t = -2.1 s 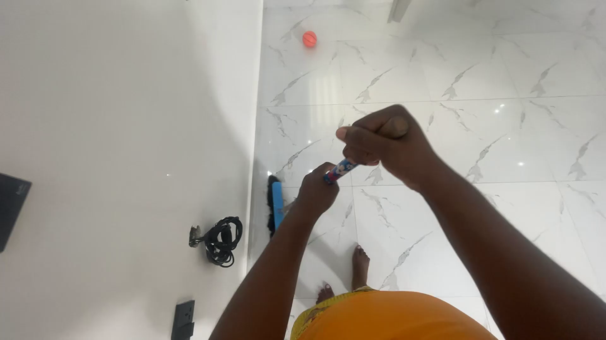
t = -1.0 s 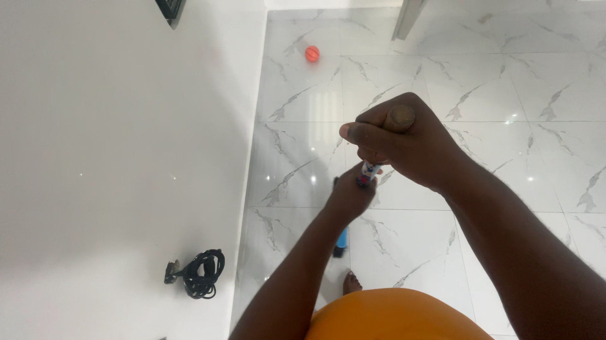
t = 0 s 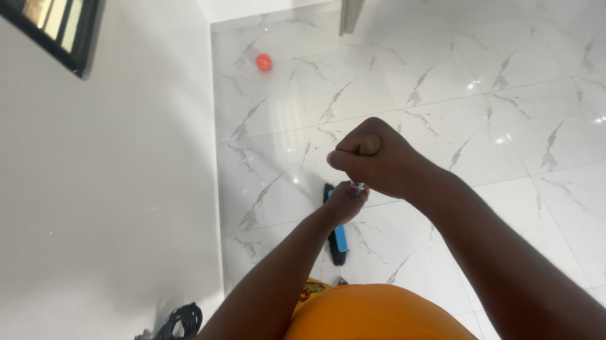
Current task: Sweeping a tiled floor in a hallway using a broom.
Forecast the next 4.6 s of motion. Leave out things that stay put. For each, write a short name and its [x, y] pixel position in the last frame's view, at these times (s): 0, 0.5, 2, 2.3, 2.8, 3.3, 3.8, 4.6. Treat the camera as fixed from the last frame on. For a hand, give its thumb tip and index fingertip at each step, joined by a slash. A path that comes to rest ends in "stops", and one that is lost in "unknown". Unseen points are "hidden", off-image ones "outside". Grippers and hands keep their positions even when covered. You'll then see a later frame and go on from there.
broom with blue head and patterned handle: [356, 190] [344, 162] outside outside [486, 336] [428, 201] [485, 281] [476, 247]
left hand: [366, 192]/[370, 192] [368, 177]/[373, 174] outside outside outside/[442, 336] [418, 216]/[408, 210] [472, 310]/[449, 299] [463, 279]/[442, 266]
right hand: [335, 160]/[367, 177] [324, 104]/[352, 129] outside outside outside [491, 212]/[460, 230] outside outside/[570, 262]

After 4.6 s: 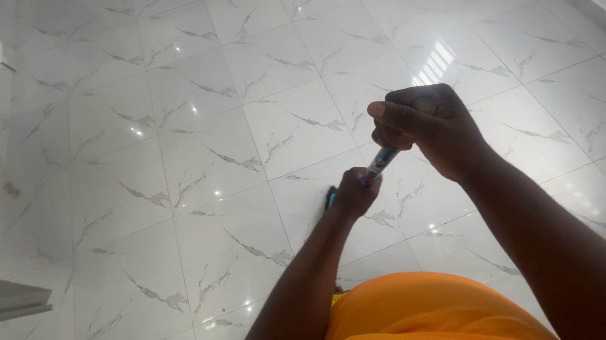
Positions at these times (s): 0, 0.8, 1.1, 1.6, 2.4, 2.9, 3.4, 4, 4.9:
broom with blue head and patterned handle: [370, 176] [387, 123] [446, 81] [416, 57] [361, 68] [421, 25] [379, 39] [271, 78] [344, 3]
left hand: [379, 175]/[369, 190] [381, 128]/[375, 144] [445, 93]/[436, 111] [412, 74]/[406, 94] [344, 91]/[343, 99] [421, 46]/[415, 66] [390, 59]/[381, 76] [279, 99]/[279, 108] [362, 17]/[359, 26]
right hand: [379, 108]/[417, 134] [425, 30]/[464, 49] outside/[482, 24] outside outside/[418, 6] outside outside [269, 3]/[298, 15] outside

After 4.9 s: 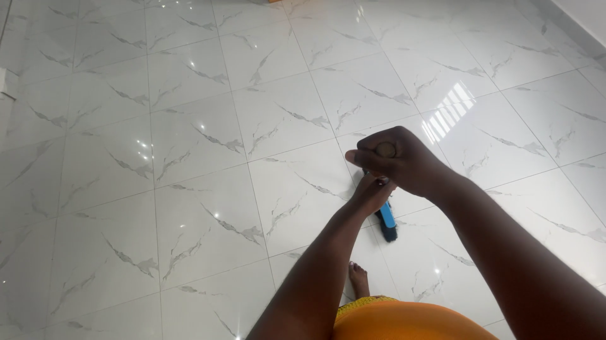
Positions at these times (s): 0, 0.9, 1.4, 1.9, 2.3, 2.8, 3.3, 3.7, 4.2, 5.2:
broom with blue head and patterned handle: [382, 182] [306, 161] [385, 108] [376, 99] [308, 105] [242, 145] [303, 69] [378, 26] [350, 27] [389, 2]
left hand: [399, 175]/[392, 174] [309, 170]/[303, 183] [383, 117]/[374, 135] [390, 109]/[382, 123] [322, 121]/[315, 135] [253, 160]/[250, 170] [315, 88]/[309, 103] [393, 40]/[386, 59] [356, 50]/[343, 65] [388, 28]/[379, 45]
right hand: [349, 157]/[374, 176] [311, 101]/[344, 110] [401, 21]/[432, 43] [350, 39]/[382, 54] [294, 33]/[330, 47] [245, 95]/[264, 110] outside outside outside outside

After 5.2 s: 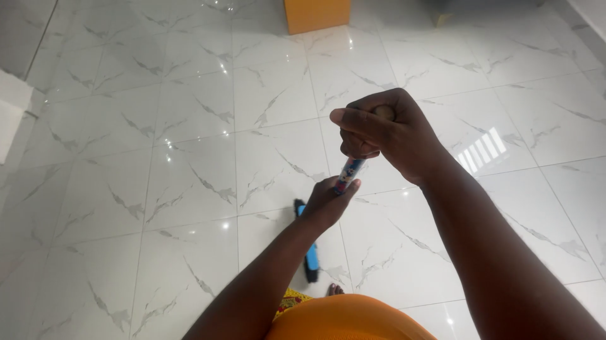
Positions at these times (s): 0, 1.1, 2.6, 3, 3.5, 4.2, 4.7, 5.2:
broom with blue head and patterned handle: [342, 185] [267, 120] [247, 94] [183, 105] [173, 132] [302, 28] [341, 22] [280, 50]
left hand: [357, 182]/[346, 197] [295, 133]/[289, 141] [282, 106]/[281, 115] [219, 115]/[217, 129] [193, 146]/[191, 152] [324, 60]/[317, 73] [354, 49]/[350, 63] [286, 76]/[285, 82]
right hand: [339, 113]/[367, 145] [224, 57]/[255, 76] [183, 38]/[210, 48] [127, 39]/[154, 57] [157, 83]/[175, 102] outside outside outside

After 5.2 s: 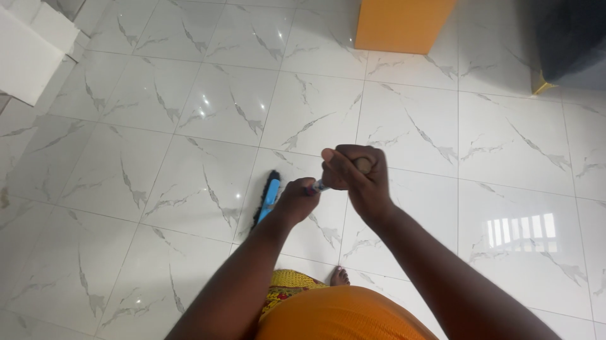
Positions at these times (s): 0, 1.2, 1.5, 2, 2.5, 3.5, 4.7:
broom with blue head and patterned handle: [312, 189] [308, 137] [242, 121] [226, 108] [373, 40] [294, 60] outside
left hand: [317, 191]/[313, 196] [340, 149]/[334, 163] [275, 132]/[273, 142] [246, 119]/[247, 124] [394, 66]/[382, 84] [296, 87]/[295, 91] [325, 12]/[319, 24]
right hand: [329, 153]/[347, 181] [268, 70]/[287, 94] [214, 44]/[241, 68] [217, 37]/[242, 60] outside outside/[325, 14] outside

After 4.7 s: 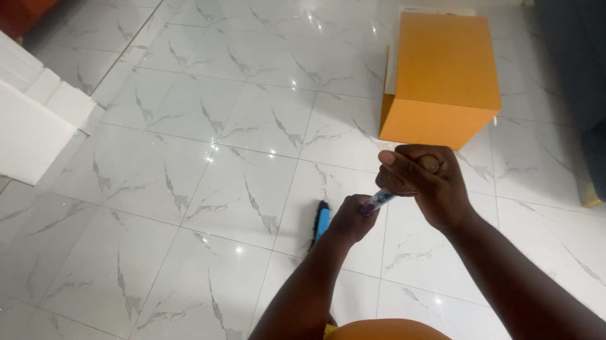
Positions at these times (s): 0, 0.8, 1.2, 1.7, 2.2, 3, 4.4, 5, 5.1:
broom with blue head and patterned handle: [369, 206] [314, 177] [422, 127] [468, 103] [362, 118] [342, 65] [258, 7] [249, 3] [237, 22]
left hand: [378, 205]/[369, 214] [315, 185]/[314, 188] [420, 141]/[412, 152] [464, 123]/[453, 133] [353, 136]/[351, 137] [350, 85]/[348, 91] [268, 29]/[270, 38] [257, 30]/[258, 34] [243, 49]/[243, 52]
right hand: [387, 154]/[418, 179] [332, 123]/[356, 142] [454, 41]/[476, 63] [494, 22]/[516, 43] [381, 58]/[405, 72] outside outside outside outside

